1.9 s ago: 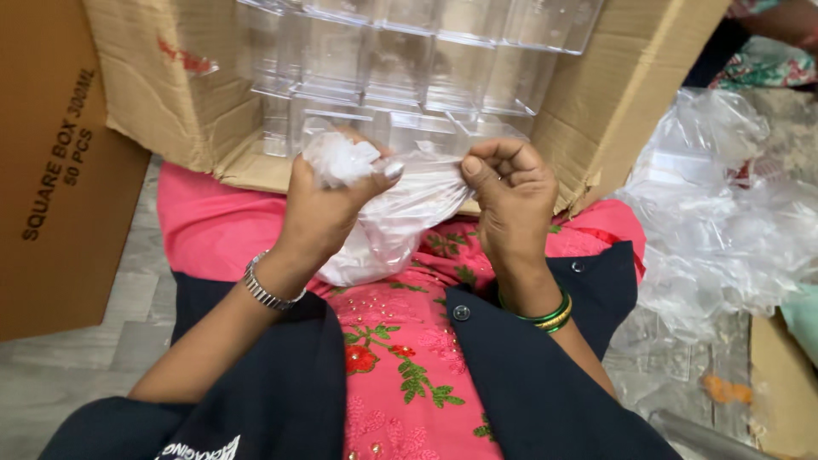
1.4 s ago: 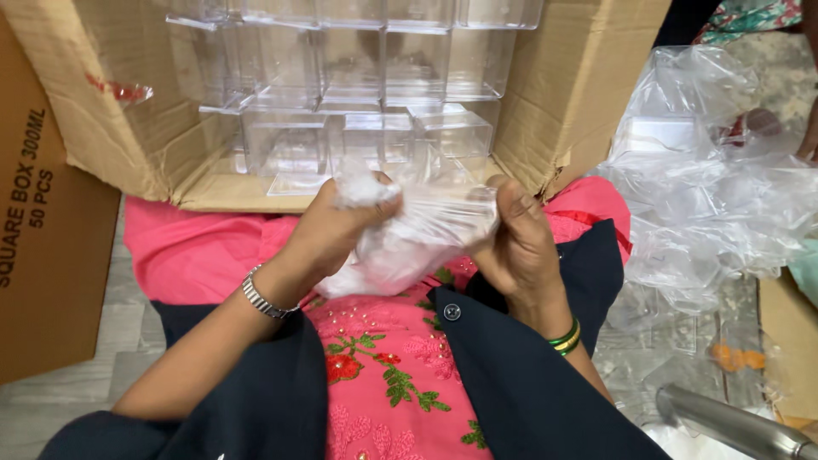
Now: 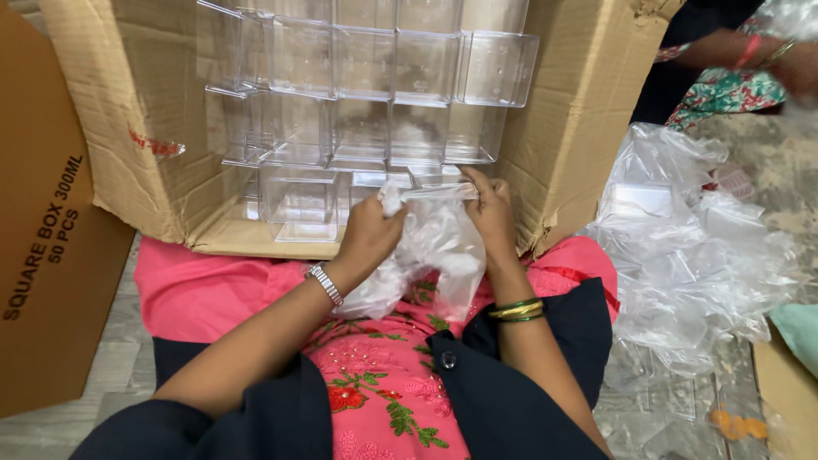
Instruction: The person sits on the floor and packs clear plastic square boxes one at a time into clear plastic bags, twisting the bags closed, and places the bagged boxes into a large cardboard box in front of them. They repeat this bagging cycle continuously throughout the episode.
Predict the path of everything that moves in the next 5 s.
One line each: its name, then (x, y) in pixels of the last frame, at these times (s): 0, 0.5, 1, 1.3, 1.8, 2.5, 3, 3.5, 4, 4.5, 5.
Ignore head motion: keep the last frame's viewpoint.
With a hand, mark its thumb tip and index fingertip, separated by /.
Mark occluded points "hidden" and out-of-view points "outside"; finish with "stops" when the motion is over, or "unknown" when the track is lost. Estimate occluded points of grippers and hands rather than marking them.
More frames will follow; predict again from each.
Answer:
bunch of clear plastic bags: (381, 271) (366, 289) (367, 301) (374, 262) (275, 261) (287, 298) (246, 301) (255, 295) (326, 283) (338, 283) (354, 257)
clear plastic bag: (445, 243) (448, 277) (467, 342) (664, 275) (681, 294) (660, 317) stops
clear plastic square box: (437, 192) (451, 263) (478, 332) (665, 286) (678, 300) hidden hidden hidden hidden hidden hidden
clear plastic square box: hidden (439, 196) (439, 196) (439, 196) (439, 196) (439, 196) (405, 198) (427, 165) (396, 233) (409, 207) (409, 207)
clear plastic bag: hidden hidden hidden hidden hidden hidden hidden hidden hidden (384, 259) (400, 219)
left hand: (406, 208)/(397, 209) (418, 211)/(419, 211) (438, 244)/(431, 238) (397, 205)/(386, 191) (288, 205)/(284, 195) (305, 245)/(295, 232) (254, 246)/(245, 232) (274, 226)/(260, 211) (355, 226)/(340, 214) (343, 224)/(349, 232) (361, 205)/(354, 203)
right hand: (477, 196)/(475, 165) (506, 220)/(510, 190) (487, 311)/(449, 281) (680, 307)/(686, 279) (663, 314)/(649, 346) (454, 206)/(464, 177) (394, 219)/(402, 166) (419, 200)/(431, 159) (439, 208)/(419, 209) (431, 225)/(425, 233) (443, 191)/(458, 182)

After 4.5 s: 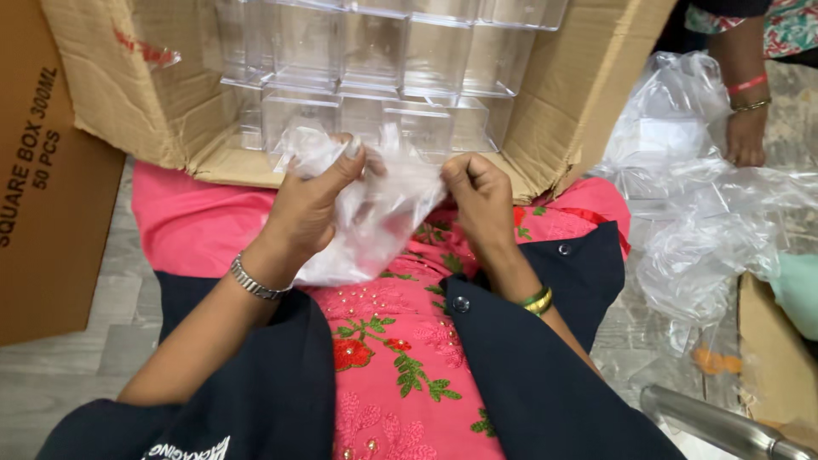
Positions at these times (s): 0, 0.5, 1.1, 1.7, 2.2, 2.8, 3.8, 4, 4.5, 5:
bunch of clear plastic bags: (351, 217) (363, 194) (357, 216) (338, 194) (328, 197) (373, 167) (403, 155) (413, 194) (328, 198) (326, 212)
clear plastic square box: (415, 141) (415, 141) (444, 169) (398, 215) (456, 232) (551, 270) hidden hidden hidden hidden
clear plastic bag: (403, 192) (413, 155) (430, 186) (387, 228) (436, 230) (531, 269) (709, 242) stops
left hand: (359, 153)/(364, 164) (371, 138)/(363, 136) (397, 134)/(391, 142) (385, 113)/(389, 119) (476, 99)/(448, 100) (477, 157)/(480, 146) (491, 178)/(512, 127) (487, 167)/(495, 131) (344, 127)/(327, 94) (339, 151)/(313, 129)
right hand: (448, 160)/(441, 169) (458, 126)/(475, 117) (483, 127)/(461, 115) (457, 201)/(416, 163) (501, 208)/(451, 173) (564, 226)/(520, 184) (686, 201)/(708, 196) (462, 210)/(469, 174) (350, 150)/(356, 135) (392, 138)/(391, 128)

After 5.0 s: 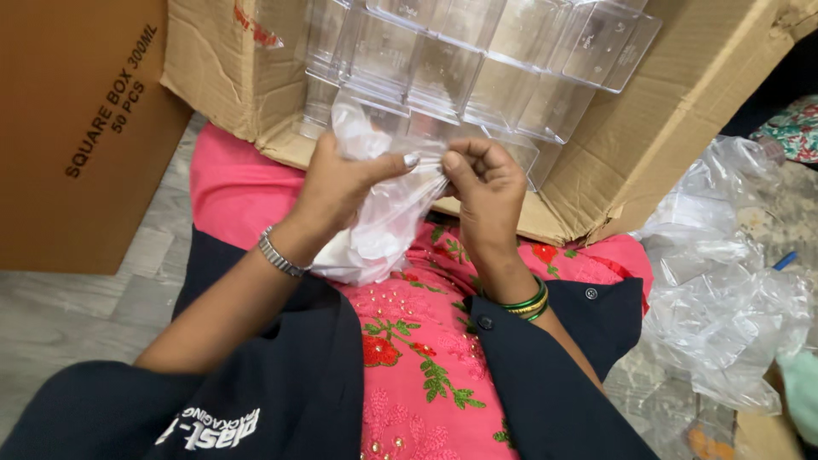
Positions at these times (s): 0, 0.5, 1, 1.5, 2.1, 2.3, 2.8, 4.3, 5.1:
bunch of clear plastic bags: (371, 211) (348, 221) (327, 214) (345, 212) (364, 250) (379, 255) (374, 225) (364, 222) (380, 201)
clear plastic bag: (412, 192) (391, 196) (378, 165) (379, 163) (455, 255) (514, 285) (700, 325) (722, 328) (722, 328)
clear plastic square box: hidden hidden hidden (395, 150) (466, 247) (530, 293) (690, 326) hidden hidden
clear plastic square box: (606, 46) (606, 46) (606, 46) (606, 46) (606, 46) (606, 46) (606, 46) (609, 31) (475, 104)
left hand: (398, 158)/(378, 133) (363, 165)/(360, 157) (329, 139)/(322, 142) (348, 112)/(351, 108) (429, 179)/(405, 192) (451, 195)/(429, 202) (406, 170)/(410, 159) (378, 152)/(383, 140) (399, 134)/(393, 118)
right hand: (449, 157)/(450, 147) (426, 167)/(409, 177) (431, 129)/(440, 125) (428, 134)/(422, 123) (446, 229)/(421, 206) (524, 279)/(508, 245) (687, 324)/(717, 353) (537, 3)/outside (442, 151)/(489, 111)

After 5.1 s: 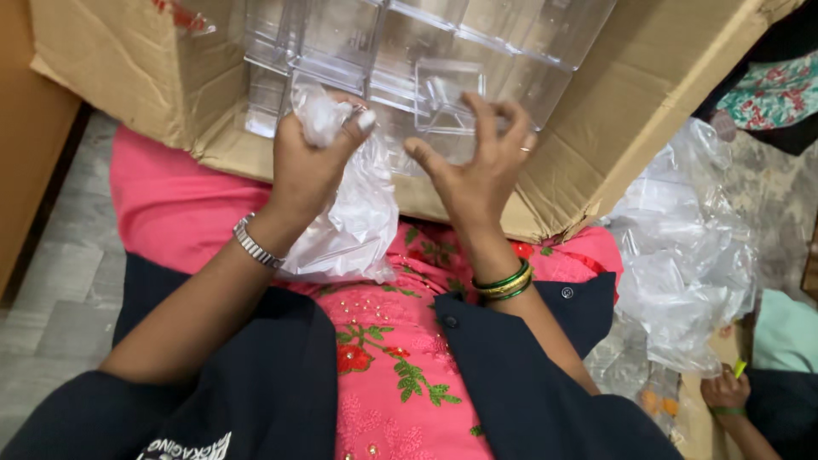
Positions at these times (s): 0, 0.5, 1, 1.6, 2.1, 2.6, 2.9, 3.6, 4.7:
bunch of clear plastic bags: (348, 204) (340, 220) (364, 223) (349, 234) (358, 234) (351, 247) (352, 252) (355, 254) (344, 207)
clear plastic square box: (450, 98) (433, 84) (428, 130) (369, 122) (390, 149) (387, 151) (387, 165) (389, 181) hidden
left hand: (365, 128)/(356, 110) (372, 151)/(354, 121) (416, 154)/(364, 92) (345, 149)/(353, 79) (372, 177)/(377, 91) (376, 196)/(382, 115) (379, 197)/(389, 132) (367, 168)/(388, 156) (360, 139)/(352, 119)
right hand: (413, 146)/(463, 102) (436, 112)/(469, 91) (461, 114)/(464, 115) (401, 205)/(420, 176) (436, 191)/(490, 112) (394, 220)/(451, 98) (428, 201)/(455, 108) (407, 225)/(434, 129) (380, 150)/(394, 137)

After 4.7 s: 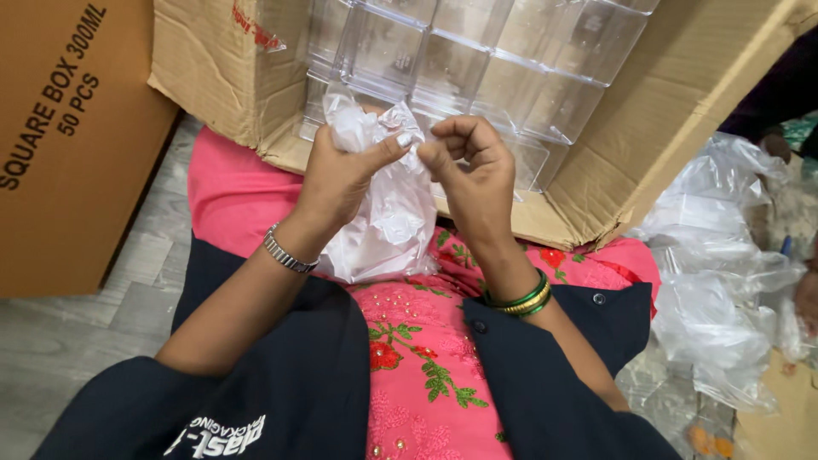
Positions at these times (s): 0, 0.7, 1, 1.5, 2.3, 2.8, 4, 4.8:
bunch of clear plastic bags: (383, 204) (386, 229) (393, 231) (389, 211) (379, 228) (383, 206) (353, 220) (363, 229)
clear plastic square box: hidden (447, 150) (447, 150) (447, 150) (482, 244) (706, 282) hidden hidden
clear plastic bag: hidden (439, 198) (440, 194) (444, 160) (478, 234) (712, 277) (683, 217) (683, 217)
clear plastic square box: hidden hidden hidden hidden hidden hidden outside (364, 126)
left hand: (401, 142)/(395, 125) (407, 163)/(393, 149) (397, 151)/(396, 149) (401, 130)/(394, 135) (444, 164)/(422, 177) (383, 144)/(373, 123) (344, 158)/(340, 124) (350, 131)/(352, 100)
right hand: (419, 152)/(432, 141) (463, 163)/(467, 155) (467, 160)/(456, 180) (483, 147)/(490, 141) (474, 211)/(450, 194) (722, 280)/(732, 292) outside (368, 169)/(398, 118)

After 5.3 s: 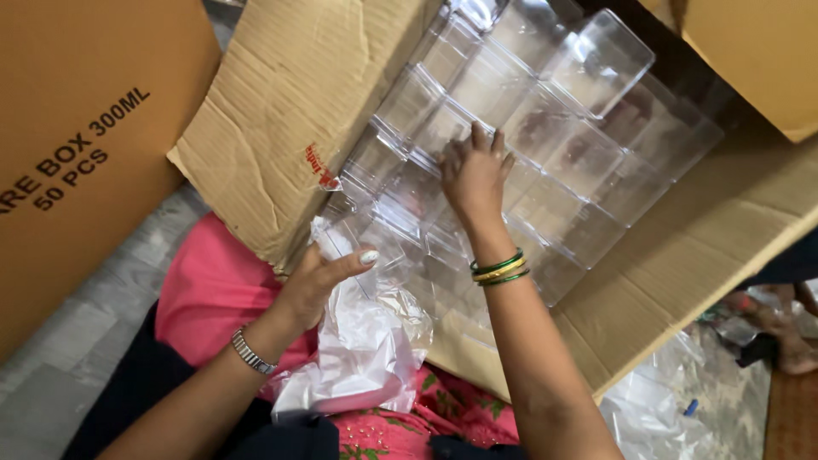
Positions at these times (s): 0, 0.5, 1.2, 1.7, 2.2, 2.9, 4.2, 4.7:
bunch of clear plastic bags: (358, 332) (358, 341) (359, 347) (395, 273) (296, 333) (379, 339) (359, 359) (350, 334)
clear plastic square box: (377, 236) (374, 250) (387, 250) (454, 214) hidden hidden hidden hidden
clear plastic square box: (450, 134) (464, 121) (521, 270) (532, 259) (547, 243) hidden hidden hidden
clear plastic bag: hidden hidden hidden hidden hidden (428, 303) (444, 332) (416, 308)
left hand: (366, 262)/(370, 232) (377, 268)/(380, 257) (391, 272)/(398, 258) (431, 193)/(423, 184) (326, 303)/(358, 262) (424, 272)/(439, 241) (385, 281)/(387, 290) (404, 250)/(389, 262)
right hand: (443, 154)/(455, 124) (462, 140)/(484, 101) (532, 271)/(570, 273) unknown

